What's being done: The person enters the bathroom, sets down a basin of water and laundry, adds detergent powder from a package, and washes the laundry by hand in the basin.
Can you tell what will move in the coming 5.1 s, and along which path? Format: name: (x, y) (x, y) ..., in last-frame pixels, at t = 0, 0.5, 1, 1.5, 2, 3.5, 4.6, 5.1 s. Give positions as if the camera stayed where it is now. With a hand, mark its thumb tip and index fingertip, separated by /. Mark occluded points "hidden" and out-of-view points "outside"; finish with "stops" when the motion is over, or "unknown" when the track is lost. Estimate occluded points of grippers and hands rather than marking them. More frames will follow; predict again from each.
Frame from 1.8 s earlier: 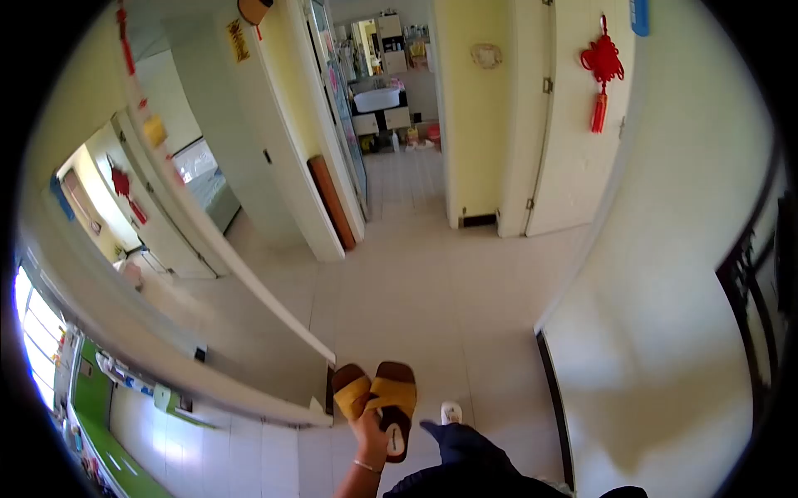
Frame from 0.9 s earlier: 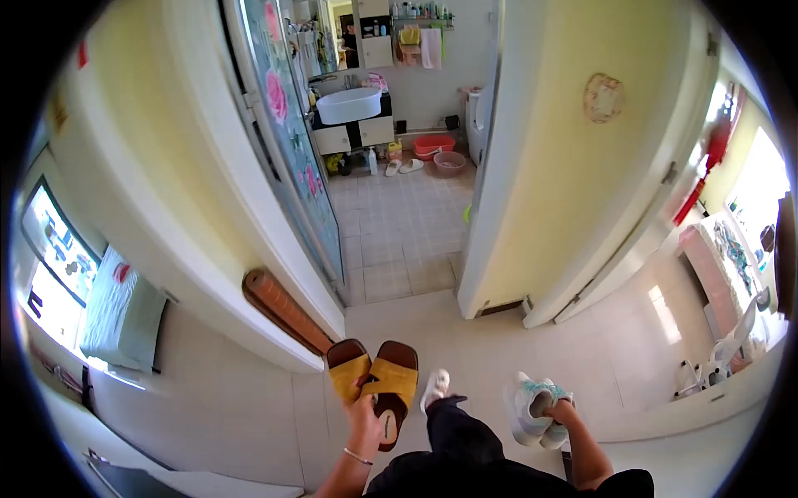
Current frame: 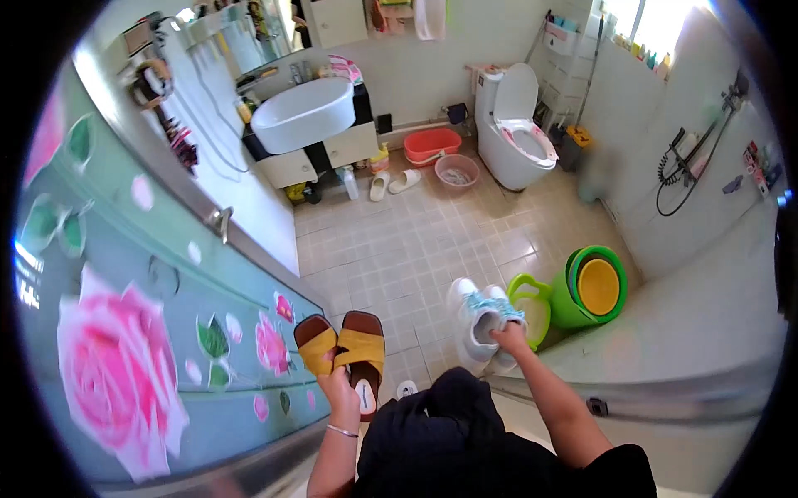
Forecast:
pair of yellow and brown sandals: (344, 352) (339, 244) (361, 233) (365, 235) (368, 225) stops
pair of white sneakers with blue laces: (485, 322) (464, 224) (433, 206) (414, 208) stops
left hand: (344, 365)/(335, 346) (344, 219)/(337, 214) (364, 212)/(359, 216) (370, 219)/(363, 221) (388, 224)/(385, 226) (399, 246)/(397, 251) (419, 196)/(423, 202) (421, 186)/(429, 191)
right hand: (491, 334)/(500, 325) (462, 215)/(471, 217) (428, 193)/(436, 196) (414, 201)/(419, 201) (462, 235)/(463, 241) (511, 254)/(508, 259) (485, 250)/(481, 249) (458, 213)/(454, 218)

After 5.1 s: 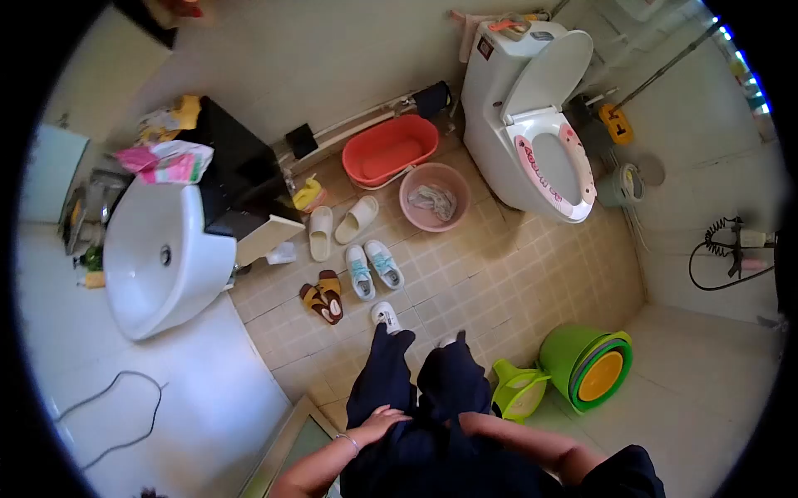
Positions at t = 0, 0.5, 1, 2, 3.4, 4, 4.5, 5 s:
round pink basin: (434, 197) (434, 197) (434, 196) (420, 220) (497, 448) (492, 490) outside outside
white laundry cloth: (431, 200) (431, 200) (431, 200) (421, 215) (484, 423) (491, 466) (481, 478) (474, 487)
left hand: (397, 421)/(410, 419) (403, 337)/(399, 327) (400, 315)/(400, 307) (414, 313)/(402, 301) (475, 476)/(481, 464) outside outside outside
right hand: (453, 435)/(447, 430) (436, 255)/(433, 258) (437, 226)/(439, 227) (450, 259)/(450, 256) outside outside outside outside

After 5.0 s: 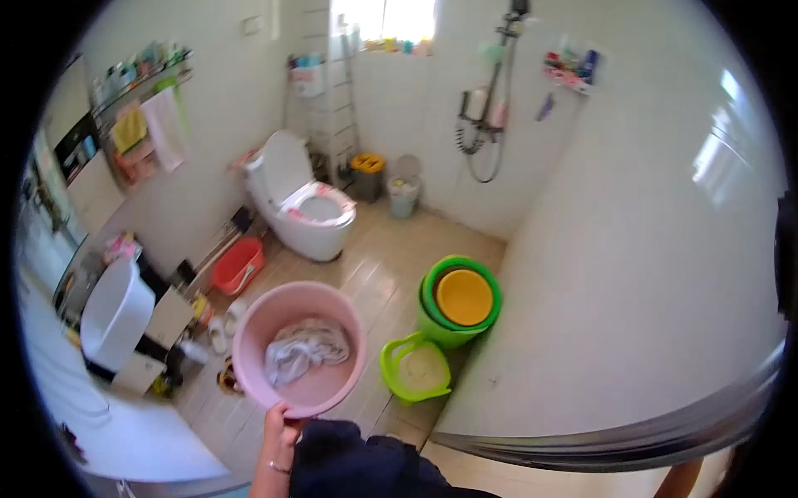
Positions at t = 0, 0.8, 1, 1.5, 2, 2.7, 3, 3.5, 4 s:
round pink basin: (299, 349) (279, 358) (265, 364) (255, 370) (238, 354) (235, 307) (222, 284) (207, 266) (212, 229)
white laundry cloth: (305, 349) (283, 350) (268, 353) (259, 361) (242, 344) (235, 300) (221, 278) (208, 262) (213, 228)
small green plastic chair: (416, 369) (416, 369) (416, 369) (416, 367) (346, 345) (343, 316) stops
left hand: (288, 406)/(295, 395) (272, 404)/(273, 399) (261, 403)/(261, 399) (258, 402)/(257, 398) (234, 379)/(237, 386) (228, 326)/(229, 331) (211, 302)/(213, 306) (200, 278)/(202, 282) (220, 224)/(219, 234)
right hand: (692, 432)/(689, 431) (464, 466)/(461, 467) (401, 406)/(396, 410) (411, 385)/(410, 387) (366, 344)/(371, 342) (340, 344)/(342, 346) (272, 312)/(277, 309) (248, 270)/(248, 275) (260, 239)/(257, 238)

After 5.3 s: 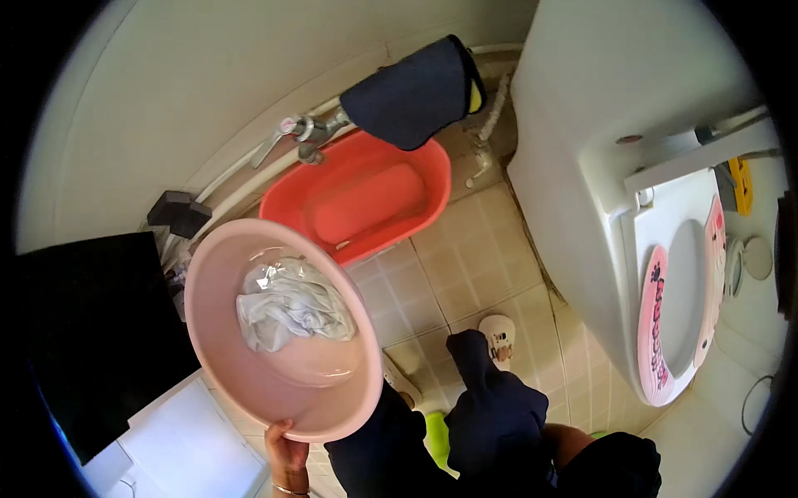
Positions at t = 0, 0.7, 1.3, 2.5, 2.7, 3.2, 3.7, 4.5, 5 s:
round pink basin: (283, 330) (344, 341) (297, 387) (374, 332) (387, 327) (391, 327) (389, 324) (306, 357) (225, 367)
white laundry cloth: (293, 305) (347, 352) (322, 413) (385, 339) (398, 331) (408, 333) (413, 328) (324, 376) (228, 386)
red oval bucket: (359, 194) (359, 194) (359, 194) (476, 287) (485, 306) (485, 306) (485, 306) (435, 320) (397, 285)
left hand: (289, 424)/(287, 397) (299, 422)/(300, 391) (306, 468)/(300, 436) (376, 402)/(368, 379) (385, 394)/(379, 376) (382, 388)/(379, 380) (379, 387)/(377, 384) (315, 432)/(310, 415) (257, 435)/(254, 425)
right hand: (494, 434)/(496, 422) (535, 379)/(535, 366) (430, 291)/(433, 278) (446, 334)/(443, 338) (476, 397)/(476, 377) (648, 408)/(675, 372) unknown

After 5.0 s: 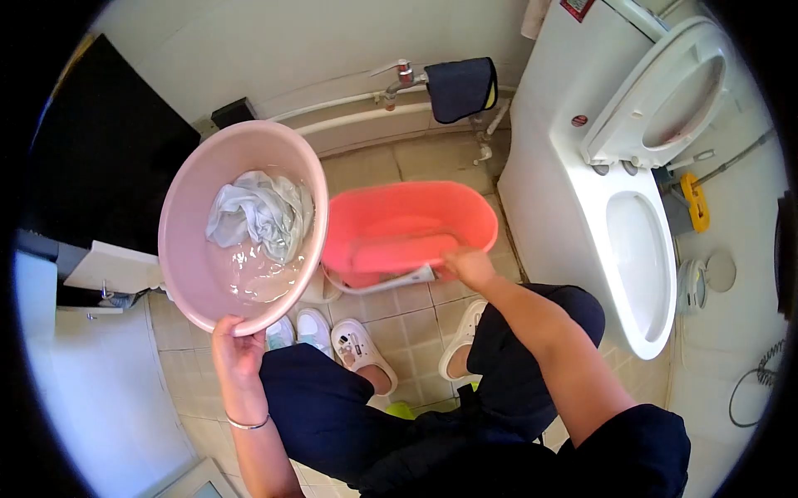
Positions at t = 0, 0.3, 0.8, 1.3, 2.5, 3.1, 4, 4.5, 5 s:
round pink basin: (243, 228) (236, 233) (254, 230) (338, 228) (411, 247) stops
white laundry cloth: (259, 214) (248, 219) (268, 211) (354, 217) (419, 241) (419, 241) (419, 241) (424, 237) (413, 244)
red oval bucket: (407, 233) (392, 225) (394, 234) (439, 260) (439, 260) (439, 260) (439, 260) hidden hidden
pink and white detergent bag: hidden hidden hidden hidden hidden hidden (526, 107) (506, 101) (500, 118)
left hand: (237, 315)/(237, 306) (234, 321)/(233, 313) (246, 317)/(243, 301) (322, 316)/(317, 295) (199, 253)/(206, 240) unknown
right hand: (451, 269)/(452, 265) (436, 216)/(446, 218) (443, 243)/(435, 246) (460, 175)/(449, 184) (454, 235)/(447, 197) (436, 237)/(427, 207) (564, 172)/(536, 153) (562, 153)/(541, 134) (560, 155)/(537, 138)

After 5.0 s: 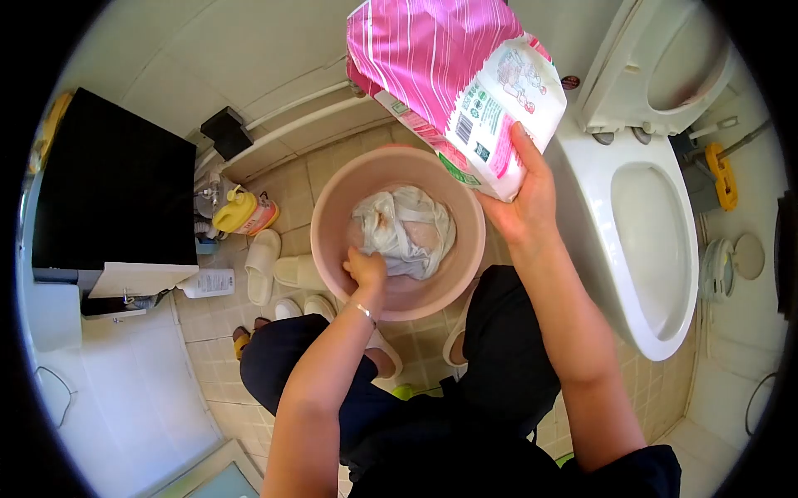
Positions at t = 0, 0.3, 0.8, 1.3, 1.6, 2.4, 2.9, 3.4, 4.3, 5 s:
white laundry cloth: (401, 230) (403, 231) (396, 234) (391, 236) (392, 243) (390, 231) (387, 228) (352, 221) (396, 226) (383, 238)
pink and white detergent bag: (456, 90) (457, 85) (464, 82) (468, 78) (479, 80) (479, 79) (473, 86) (472, 84) (470, 90) (465, 90)
left hand: (374, 255)/(355, 247) (371, 236)/(370, 236) (363, 228)/(354, 223) (378, 247)/(376, 238) (376, 259)/(372, 252) (414, 257)/(421, 239) (405, 259)/(412, 244) (329, 192)/(338, 175) (415, 240)/(418, 208) (374, 223)/(383, 215)
right hand: (518, 125)/(494, 107) (521, 123)/(496, 107) (534, 123)/(511, 104) (532, 123)/(517, 106) (535, 124)/(528, 104) (545, 121)/(534, 103) (542, 121)/(527, 105) (551, 123)/(530, 107) (542, 127)/(529, 112) (541, 124)/(523, 110)

